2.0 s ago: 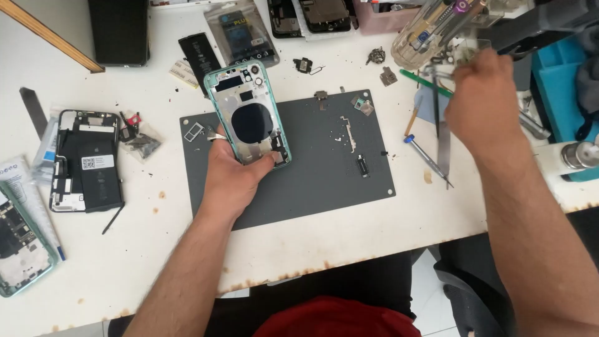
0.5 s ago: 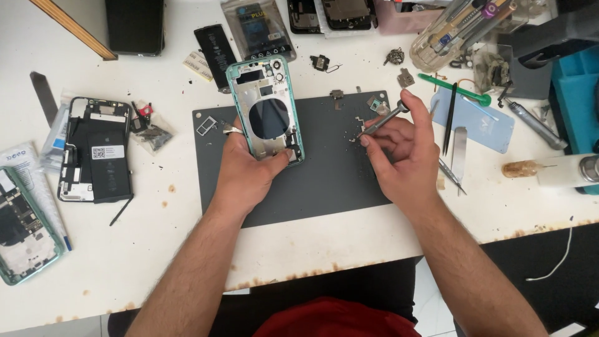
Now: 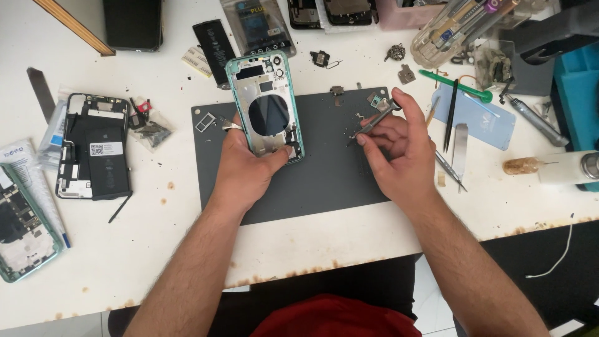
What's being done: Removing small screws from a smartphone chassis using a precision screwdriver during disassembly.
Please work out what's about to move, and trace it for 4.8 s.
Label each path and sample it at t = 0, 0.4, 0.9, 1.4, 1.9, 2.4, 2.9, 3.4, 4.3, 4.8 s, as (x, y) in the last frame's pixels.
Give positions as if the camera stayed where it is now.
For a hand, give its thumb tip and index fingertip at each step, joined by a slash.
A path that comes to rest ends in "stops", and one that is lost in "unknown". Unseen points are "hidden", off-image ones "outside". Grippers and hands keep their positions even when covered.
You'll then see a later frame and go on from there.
silver precision screwdriver: (376, 119) (393, 126) (394, 129) (392, 132) (394, 132) (400, 131) (400, 131) (400, 129) (430, 121) (374, 133)
right hand: (362, 139)/(395, 93) (377, 144)/(415, 100) (377, 146)/(414, 108) (377, 149)/(410, 112) (379, 149)/(413, 113) (384, 148)/(420, 112) (385, 148)/(421, 112) (384, 147)/(420, 109) (417, 135)/(422, 112) (359, 146)/(358, 133)

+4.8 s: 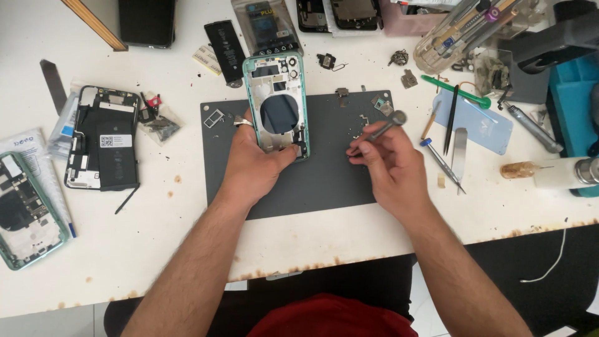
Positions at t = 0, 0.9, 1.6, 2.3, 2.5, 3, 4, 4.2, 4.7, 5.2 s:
silver precision screwdriver: (378, 133) (379, 139) (382, 136) (375, 140) (372, 140) (403, 135) (403, 137) (403, 137) stops
right hand: (363, 145)/(363, 133) (364, 150)/(362, 139) (370, 144)/(366, 135) (362, 150)/(358, 139) (359, 152)/(356, 139) (386, 146)/(385, 130) (389, 147)/(390, 133) (389, 148)/(390, 134) (386, 149)/(387, 134) (384, 148)/(386, 135)

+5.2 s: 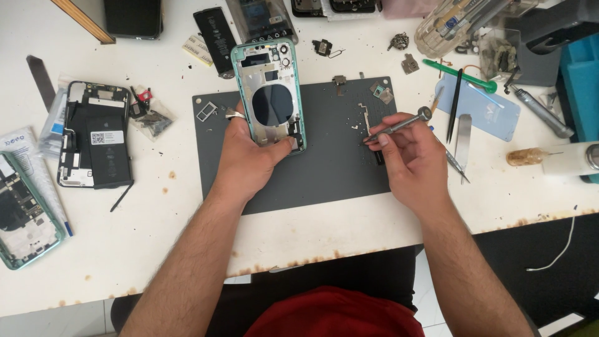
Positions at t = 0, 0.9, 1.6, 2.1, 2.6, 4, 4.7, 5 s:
silver precision screwdriver: (398, 126) (407, 123) (320, 144) (310, 147) (304, 148) (297, 167) stops
left hand: (291, 151)/(265, 102) (290, 149)/(265, 101) (291, 145)/(268, 100) (290, 145)/(267, 103) (291, 142)/(270, 105) (293, 138)/(271, 118) stops
right hand: (384, 137)/(385, 124) (390, 133)/(392, 116) (312, 153)/(337, 113) (302, 155)/(318, 127) (298, 155)/(307, 131) (296, 170)/(292, 161) (297, 166)/(288, 161) (299, 166)/(294, 163)

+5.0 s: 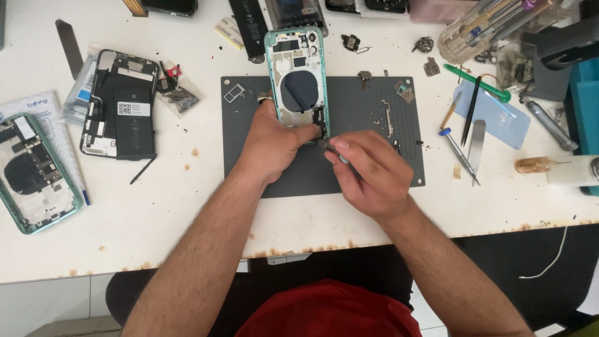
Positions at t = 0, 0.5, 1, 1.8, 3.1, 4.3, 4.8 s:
silver precision screwdriver: (335, 152) (337, 152) (334, 153) (333, 154) (339, 140) (364, 138) (361, 150)
right hand: (332, 151)/(331, 146) (331, 151)/(333, 145) (326, 151)/(329, 151) (327, 152)/(327, 149) (331, 149)/(326, 129) (348, 139)/(338, 121) (334, 148)/(332, 126)

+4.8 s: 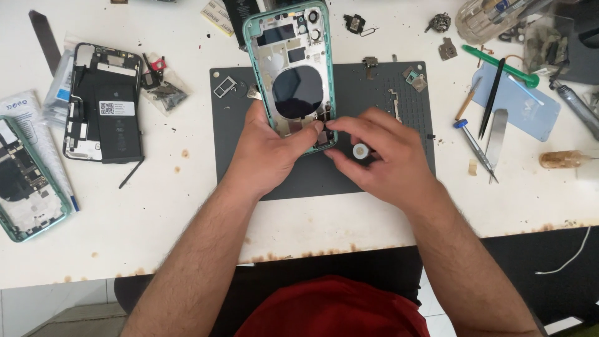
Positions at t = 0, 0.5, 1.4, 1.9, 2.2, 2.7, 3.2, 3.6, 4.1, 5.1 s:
mint green empty phone chassis: (293, 81) (294, 85) (292, 85) (292, 87) (293, 87) (294, 89) (308, 95) stops
silver precision screwdriver: (363, 152) (356, 155) (353, 157) (352, 162) (353, 164) (353, 167) (347, 164) (346, 164) (348, 163) (482, 74)
left hand: (319, 130)/(296, 106) (330, 132)/(318, 101) (324, 131)/(315, 100) (328, 132)/(320, 100) (325, 132)/(316, 98) (325, 138)/(320, 101) (320, 143)/(324, 113) (320, 143)/(322, 114) (328, 140)/(322, 108) (324, 140)/(317, 109)
right hand: (333, 148)/(329, 125) (333, 145)/(329, 132) (326, 148)/(327, 133) (326, 148)/(325, 136) (326, 149)/(325, 135) (321, 156)/(323, 137) (321, 154)/(326, 142) (318, 158)/(325, 145) (322, 155)/(326, 143) (484, 82)/(475, 59)

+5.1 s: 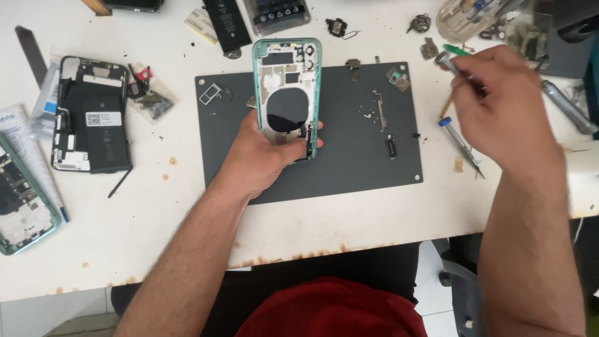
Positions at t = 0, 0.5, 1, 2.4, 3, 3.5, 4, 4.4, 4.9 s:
silver precision screwdriver: (461, 73) (457, 92) (446, 106) hidden hidden hidden hidden hidden hidden
blue-capped precision screwdriver: (461, 147) (461, 147) (467, 136) (417, 84) (416, 83) (418, 85) (417, 85) (429, 79) (430, 71)
right hand: (463, 81)/(453, 59) (469, 104)/(462, 84) (468, 143)/(459, 126) (393, 102)/(441, 53) (392, 100)/(441, 52) (393, 101)/(442, 55) (392, 102)/(440, 55) (403, 93)/(460, 50) (404, 85)/(462, 39)

